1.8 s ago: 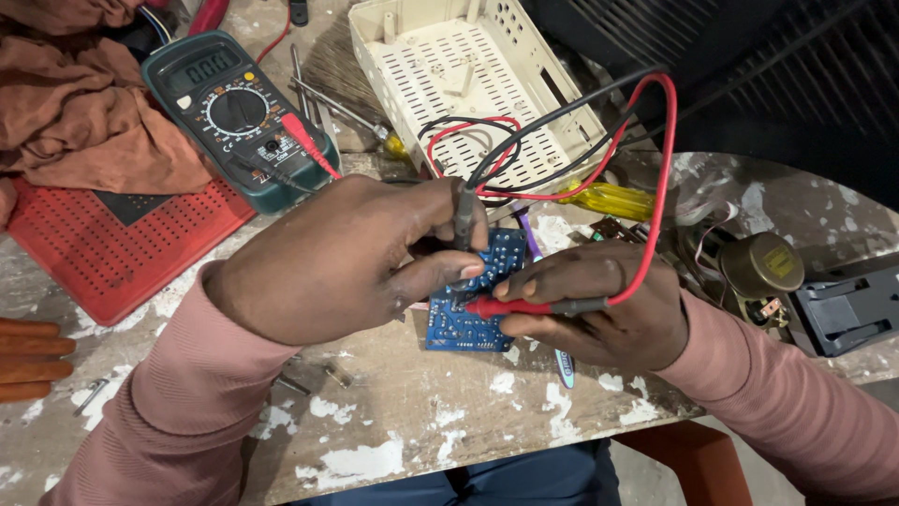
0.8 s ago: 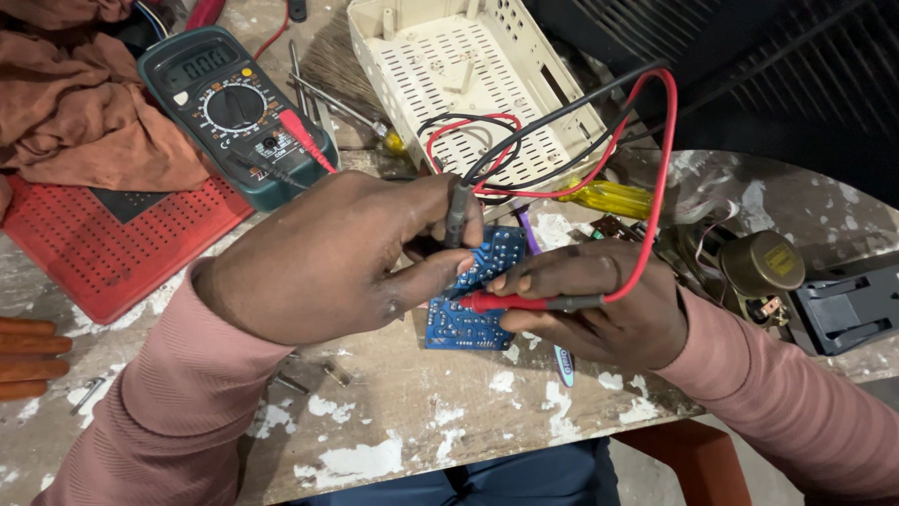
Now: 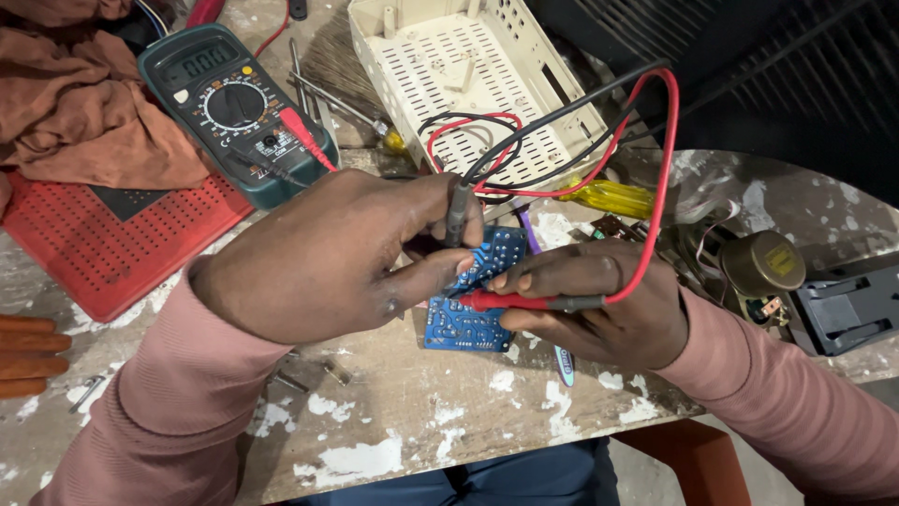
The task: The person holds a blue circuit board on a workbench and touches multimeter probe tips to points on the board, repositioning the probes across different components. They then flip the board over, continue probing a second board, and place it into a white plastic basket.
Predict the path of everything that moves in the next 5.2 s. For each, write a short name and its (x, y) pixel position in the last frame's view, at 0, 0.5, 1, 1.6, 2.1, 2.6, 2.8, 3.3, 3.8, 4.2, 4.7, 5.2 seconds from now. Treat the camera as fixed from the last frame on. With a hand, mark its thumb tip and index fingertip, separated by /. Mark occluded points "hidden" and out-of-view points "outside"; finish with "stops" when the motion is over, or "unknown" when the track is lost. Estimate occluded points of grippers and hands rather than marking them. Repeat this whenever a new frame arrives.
red multimeter probe: (530, 302) (529, 303) (551, 289) (545, 290) (546, 291) (544, 290) (545, 290) (544, 290) (544, 288) (556, 273) (556, 274) (549, 282)
black multimeter probe: (455, 226) (456, 227) (456, 219) (456, 218) (454, 217) (455, 217) (454, 217) (454, 212) stops
left hand: (462, 270)/(469, 235) (464, 272)/(463, 236) (466, 259)/(458, 221) (469, 255)/(463, 225) (471, 251)/(465, 221) (470, 254)/(468, 220) (466, 257)/(465, 223) (469, 250)/(469, 213) (466, 250)/(465, 212) (470, 241)/(454, 205) (473, 243)/(461, 205) (473, 241)/(465, 204)
right hand: (509, 329)/(530, 278) (509, 332)/(530, 279) (522, 303)/(548, 257) (517, 308)/(540, 262) (520, 310)/(545, 263) (517, 309)/(541, 264) (515, 308)/(538, 265) (516, 306)/(544, 263) (517, 305)/(542, 261) (526, 289)/(552, 252) (526, 290)/(549, 258) (523, 297)/(548, 259)

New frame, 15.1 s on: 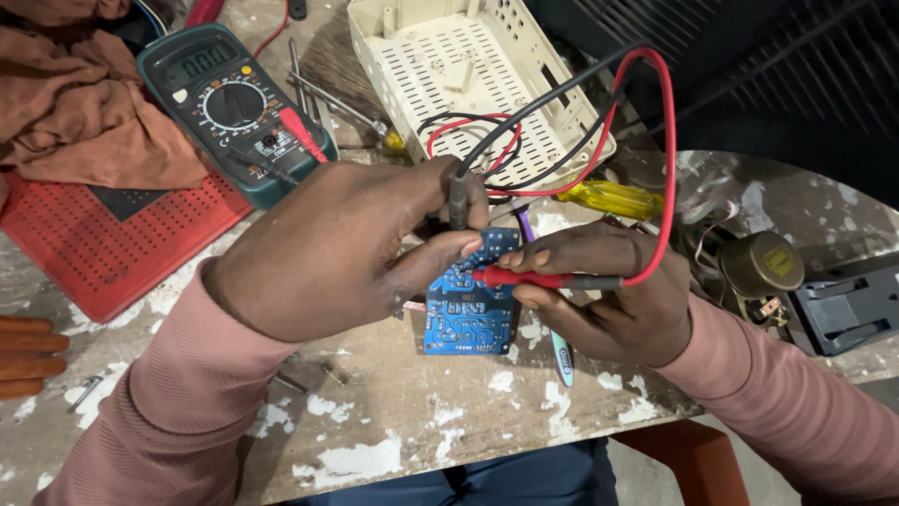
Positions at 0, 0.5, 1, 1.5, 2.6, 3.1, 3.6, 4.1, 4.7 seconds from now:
right hand: (519, 292)/(549, 255) (523, 295)/(552, 254) (521, 297)/(545, 256) (518, 292)/(543, 258) (519, 299)/(544, 265) (518, 303)/(542, 266) (514, 310)/(537, 267) (524, 309)/(546, 271) (522, 311)/(540, 273)

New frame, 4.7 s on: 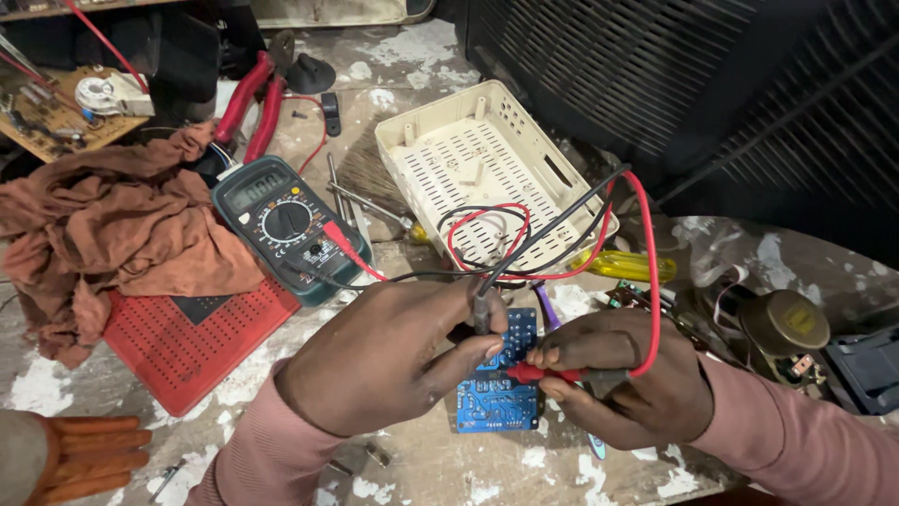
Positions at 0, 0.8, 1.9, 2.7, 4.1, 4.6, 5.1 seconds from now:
red multimeter probe: (565, 374) (562, 373) (560, 365) (576, 326) (584, 321) stops
black multimeter probe: (482, 316) (481, 317) (477, 314) (463, 308) (482, 302) stops
left hand: (494, 352)/(491, 326) (494, 353)/(492, 320) (498, 348)/(492, 324) (492, 341)/(489, 314) (508, 333)/(501, 308) stops
right hand: (546, 387)/(557, 354) (542, 386)/(553, 350) (540, 376)/(552, 344) (560, 335)/(567, 303) (571, 324)/(578, 292) stops

